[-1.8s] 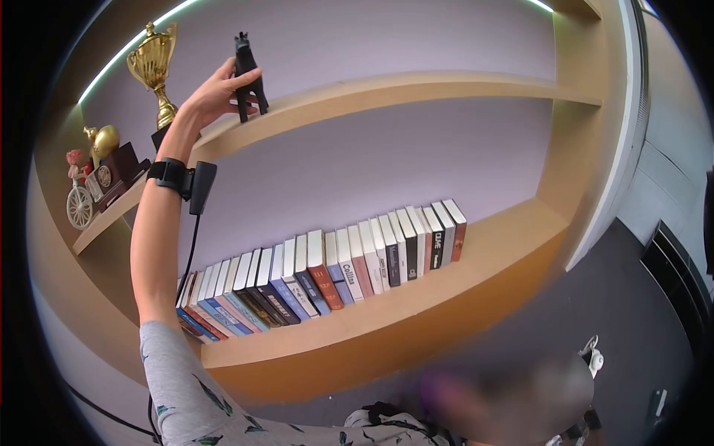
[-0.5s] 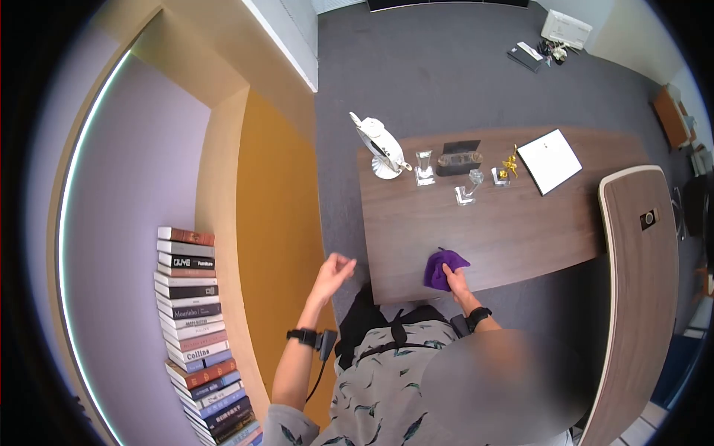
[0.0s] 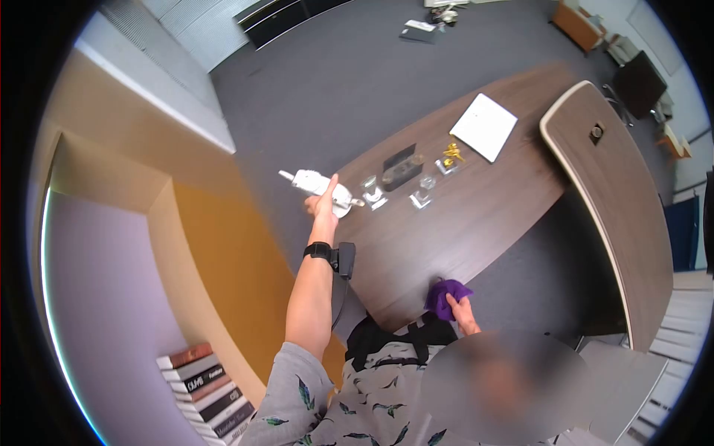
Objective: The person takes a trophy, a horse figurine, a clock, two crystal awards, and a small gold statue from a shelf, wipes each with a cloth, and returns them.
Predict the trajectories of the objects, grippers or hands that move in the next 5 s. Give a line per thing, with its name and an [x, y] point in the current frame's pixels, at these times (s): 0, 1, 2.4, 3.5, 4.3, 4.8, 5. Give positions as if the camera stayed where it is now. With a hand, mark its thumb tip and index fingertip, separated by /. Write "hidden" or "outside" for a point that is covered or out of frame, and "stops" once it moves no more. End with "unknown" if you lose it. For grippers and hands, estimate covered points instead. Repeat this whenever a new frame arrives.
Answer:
white teapot-shaped clock: [321, 190] [316, 305] outside outside outside outside outside
purple cloth: [447, 298] [351, 296] outside [307, 421] outside [368, 442] [365, 410]
left hand: [339, 176]/[317, 195] [322, 323]/[303, 307] outside outside outside outside outside
right hand: [447, 292]/[446, 286] [359, 319]/[345, 304] outside [307, 428]/[295, 421] outside [383, 432]/[368, 445] [365, 406]/[351, 408]

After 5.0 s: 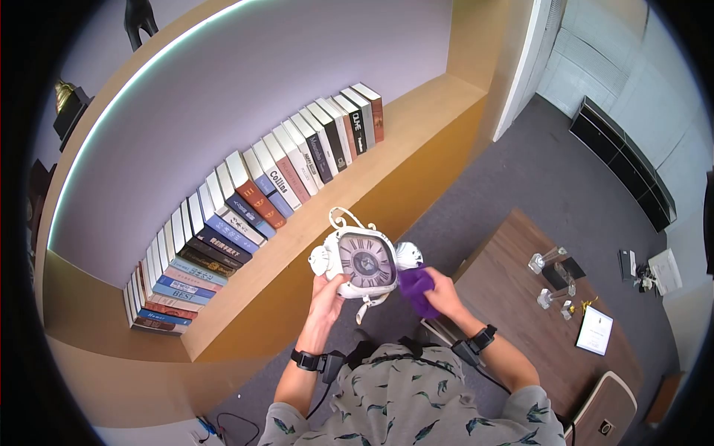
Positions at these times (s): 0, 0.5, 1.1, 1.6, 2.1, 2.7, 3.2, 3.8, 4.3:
white teapot-shaped clock: [364, 263] [366, 257] [366, 273] [369, 273] [398, 267] [404, 37] hidden outside outside
purple cloth: [416, 290] [424, 262] [417, 246] [438, 228] [466, 234] [506, 189] [449, 230] [433, 213] [436, 219]
left hand: [347, 277]/[341, 256] [353, 284]/[341, 257] [344, 297]/[333, 261] [346, 296]/[339, 261] [378, 277]/[368, 241] outside unknown
right hand: [423, 288]/[415, 275] [433, 247]/[423, 246] [412, 238]/[405, 231] [428, 231]/[425, 218] [453, 224]/[452, 215] [510, 177]/[504, 169] [443, 215]/[441, 212] [430, 200]/[429, 197] [432, 206]/[431, 203]

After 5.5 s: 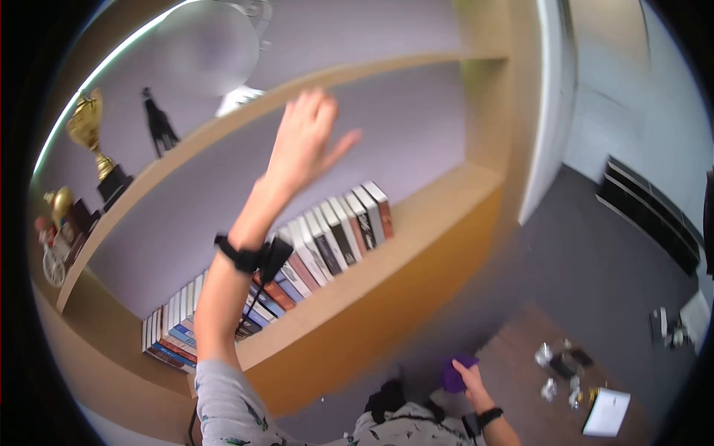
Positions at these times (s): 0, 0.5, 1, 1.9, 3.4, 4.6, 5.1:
purple cloth: [459, 374] [463, 386] [445, 375] [502, 351] [500, 298] [545, 266] [567, 262]
tall flat crystal award: [548, 353] [548, 353] [548, 353] [548, 353] [544, 352] [529, 308] [547, 306]
left hand: [350, 136]/[329, 117] [366, 376]/[355, 373] [369, 343]/[363, 342] [472, 281]/[465, 280] [555, 341]/[556, 348] [553, 282]/[552, 308] [575, 298]/[553, 298]
right hand: [455, 360]/[455, 356] [462, 375]/[460, 373] [445, 365]/[447, 364] [505, 343]/[511, 351] [504, 301]/[494, 309] [553, 262]/[550, 282] [574, 257]/[570, 276]

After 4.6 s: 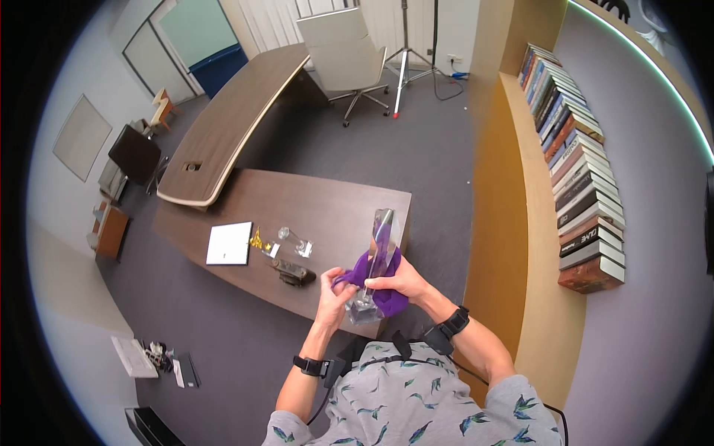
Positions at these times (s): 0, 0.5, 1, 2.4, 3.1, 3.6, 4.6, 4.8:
purple cloth: [379, 279] [347, 259] [350, 242] [331, 261] [342, 278] [355, 282] [400, 334] [401, 361]
tall flat crystal award: [374, 265] [353, 265] [353, 266] [354, 252] [357, 257] [370, 259] [370, 302] [384, 327]
left hand: [354, 287]/[344, 269] [314, 274]/[346, 278] [326, 304]/[351, 298] [340, 300]/[339, 290] [328, 305]/[329, 272] [329, 287]/[331, 264] [369, 311]/[370, 295] [384, 353]/[392, 339]
right hand: [368, 283]/[364, 258] [336, 270]/[339, 236] [338, 247]/[345, 219] [359, 238]/[342, 239] [331, 283]/[332, 266] [335, 282]/[346, 272] [390, 321]/[388, 314] [389, 336]/[377, 335]

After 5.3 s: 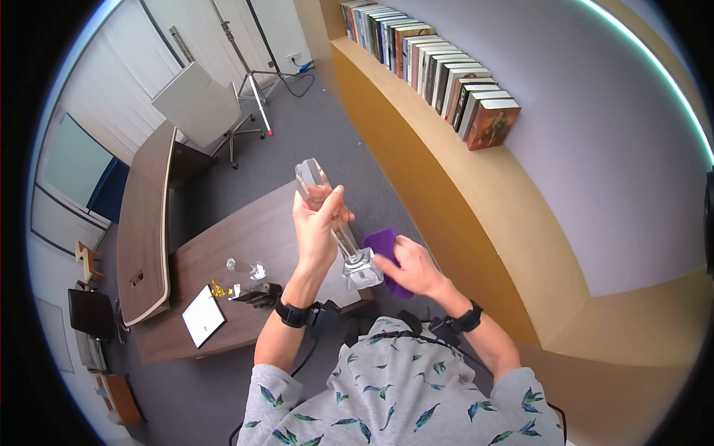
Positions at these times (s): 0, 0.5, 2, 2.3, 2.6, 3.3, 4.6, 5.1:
purple cloth: [387, 259] [422, 289] [468, 277] [459, 262] [445, 222] [442, 149] [468, 179] [467, 178]
tall flat crystal award: [336, 225] [396, 237] [463, 250] [461, 220] [428, 182] outside outside outside
left hand: [341, 189]/[329, 190] [400, 195]/[383, 187] [422, 219]/[465, 205] [450, 194]/[464, 175] [445, 194]/[435, 169] outside unknown
right hand: [374, 259]/[379, 245] [424, 290]/[396, 267] [459, 312]/[454, 260] [473, 271]/[443, 241] [478, 220]/[437, 199] [451, 136]/[444, 133] [480, 168]/[474, 168] [477, 168]/[470, 167]

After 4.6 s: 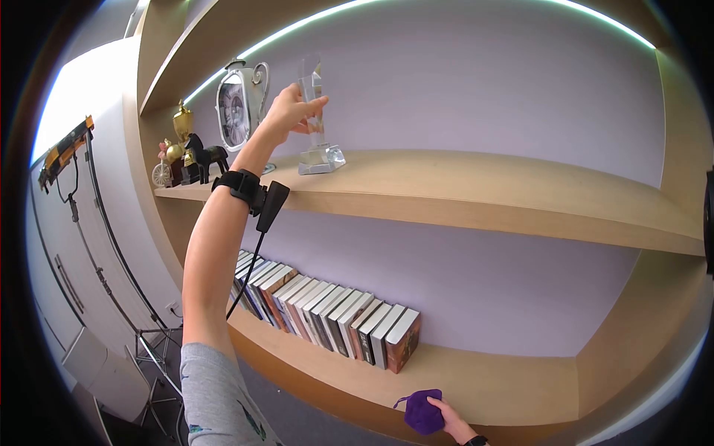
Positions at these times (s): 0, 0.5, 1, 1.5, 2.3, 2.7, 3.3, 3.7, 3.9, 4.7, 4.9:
purple cloth: [424, 411] [422, 411] [416, 419] [403, 428] outside outside outside outside outside outside outside
left hand: [330, 96]/[315, 100] [331, 100]/[316, 98] [327, 102]/[311, 100] [286, 339]/[273, 325] unknown
right hand: [428, 398]/[420, 398] [425, 399]/[416, 400] [419, 407]/[411, 407] [399, 418]/[392, 418] outside outside outside outside outside outside outside

